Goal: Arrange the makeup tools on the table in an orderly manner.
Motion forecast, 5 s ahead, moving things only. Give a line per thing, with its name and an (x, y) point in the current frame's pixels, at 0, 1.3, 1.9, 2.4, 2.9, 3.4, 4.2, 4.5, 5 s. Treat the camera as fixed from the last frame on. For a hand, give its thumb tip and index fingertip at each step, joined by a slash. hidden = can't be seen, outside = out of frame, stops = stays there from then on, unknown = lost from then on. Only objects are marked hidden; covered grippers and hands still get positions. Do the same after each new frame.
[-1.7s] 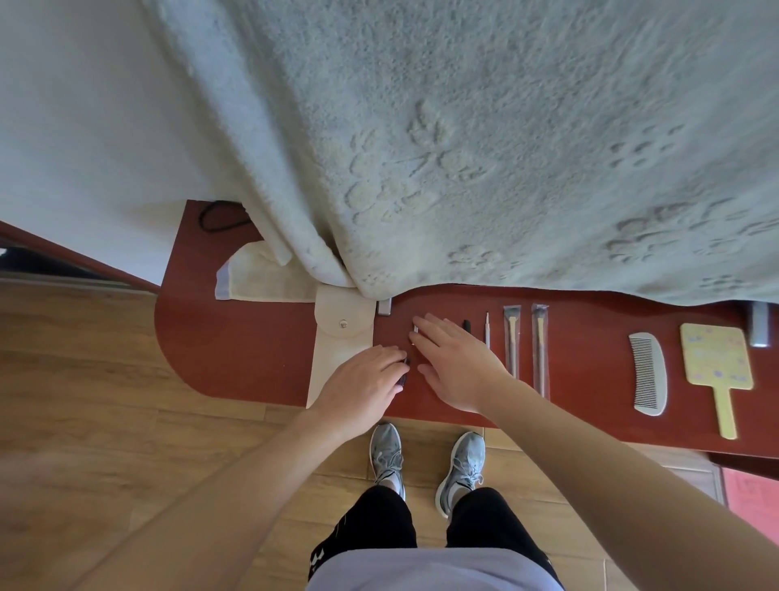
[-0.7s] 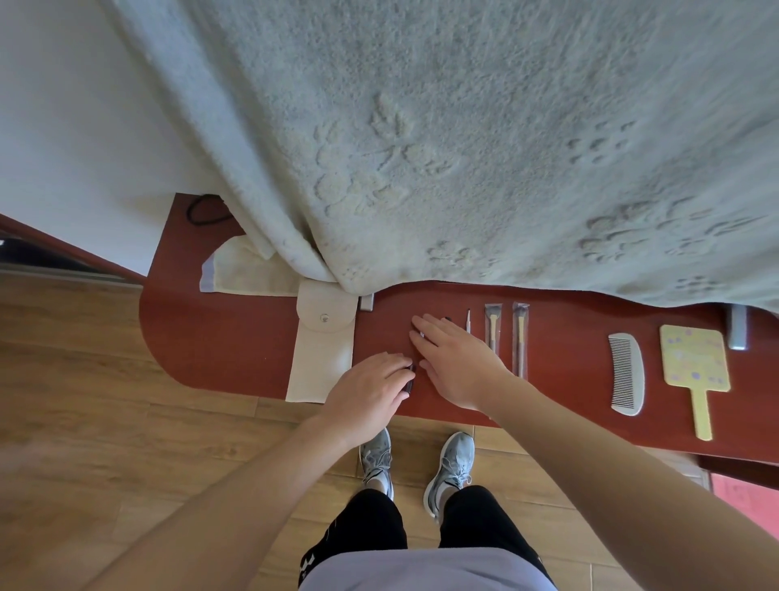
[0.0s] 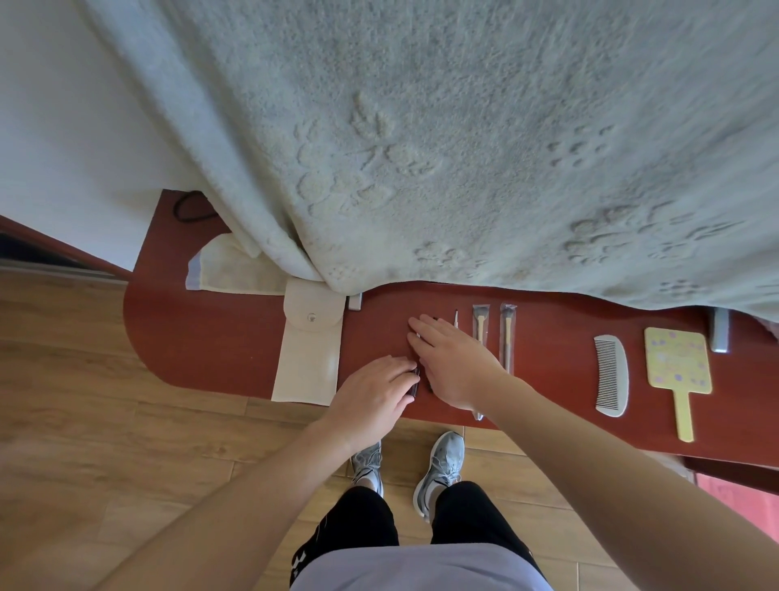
cream snap pouch: (310, 342) (310, 342) (310, 342) (311, 338) (310, 340) (326, 359) (378, 346) stops
left hand: (410, 400)/(414, 379) (368, 356)/(345, 315) (332, 362)/(313, 324) (343, 368)/(319, 326) (333, 369)/(317, 325) (344, 390)/(328, 344) (394, 371)/(383, 329) (399, 372)/(379, 333) (405, 370)/(380, 332)
right hand: (427, 355)/(408, 326) (497, 373)/(497, 329) (531, 388)/(534, 345) stops

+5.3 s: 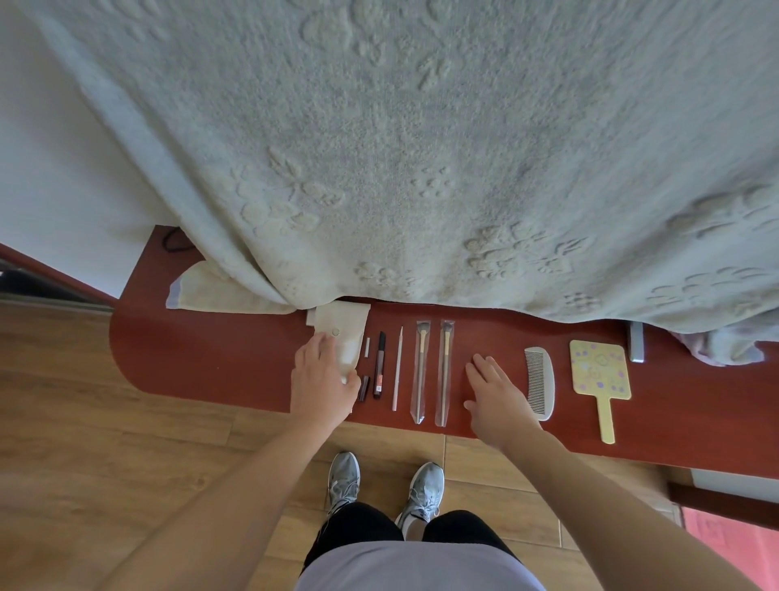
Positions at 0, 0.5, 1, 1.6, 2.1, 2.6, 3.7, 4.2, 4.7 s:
white comb: (542, 383) (542, 383) (542, 383) (542, 383) (542, 383) (540, 382) (473, 370) stops
yellow hand mirror: (601, 381) (601, 381) (601, 381) (601, 381) (601, 381) (602, 382) (533, 367) (526, 368) (524, 368)
left hand: (353, 374)/(333, 341) (347, 370)/(331, 339) (343, 369)/(330, 334) (422, 365)/(410, 326) (540, 398)/(529, 356) (551, 410)/(548, 369) (485, 393)/(481, 353) stops
right hand: (465, 397)/(469, 354) (465, 398)/(469, 356) (464, 396)/(468, 353) (534, 399)/(545, 358) (613, 409)/(619, 372) (612, 414)/(614, 375) (539, 398)/(544, 359) (531, 397)/(536, 358) (530, 397)/(536, 359)

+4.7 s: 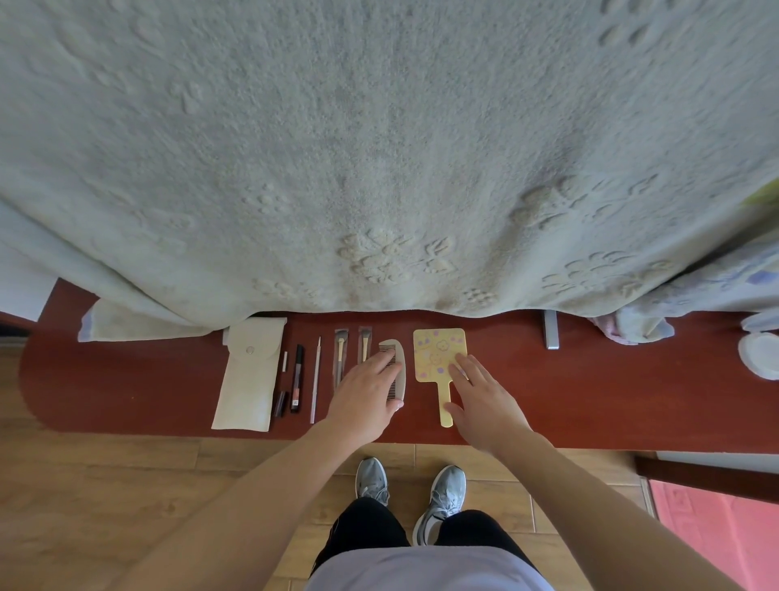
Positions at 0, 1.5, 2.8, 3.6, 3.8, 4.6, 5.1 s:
left hand: (403, 397)/(400, 357) (391, 362)/(383, 329) (563, 405)/(552, 363) (752, 355)/(738, 326) (761, 347)/(742, 317) (722, 383)/(706, 344) (714, 388)/(699, 349)
right hand: (444, 396)/(451, 357) (470, 376)/(485, 349) outside outside outside (751, 372)/(778, 339) (762, 373)/outside

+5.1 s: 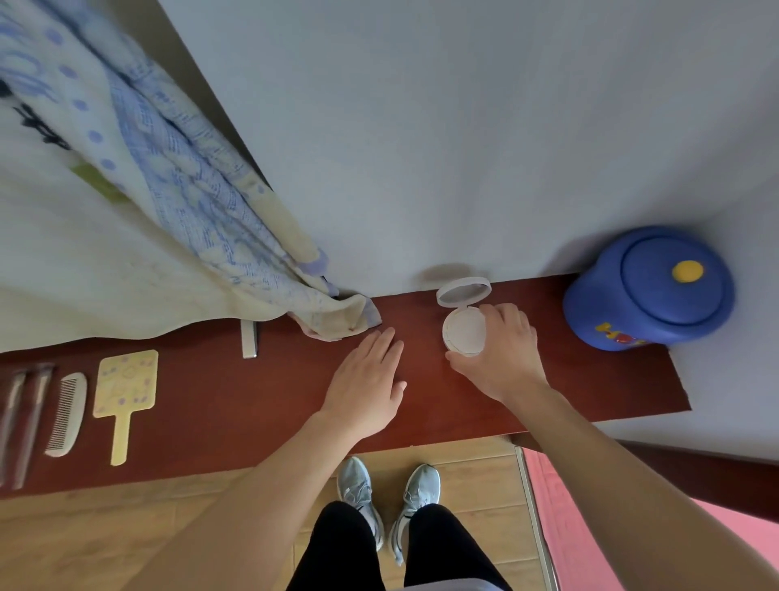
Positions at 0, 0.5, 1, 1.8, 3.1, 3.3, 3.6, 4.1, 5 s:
white round powder compact: (465, 323) (403, 351) (288, 383) (199, 385) (191, 390) (194, 392) (189, 390) stops
left hand: (406, 377)/(399, 335) (338, 408)/(333, 362) (233, 445)/(235, 400) (169, 462)/(172, 426) (162, 457)/(167, 419) stops
right hand: (448, 353)/(478, 313) (385, 384)/(419, 336) (269, 418)/(307, 369) (181, 420)/(221, 369) (169, 425)/(218, 380) (184, 429)/(216, 377) (183, 428)/(212, 383) (180, 427)/(209, 384) (182, 429)/(218, 373)

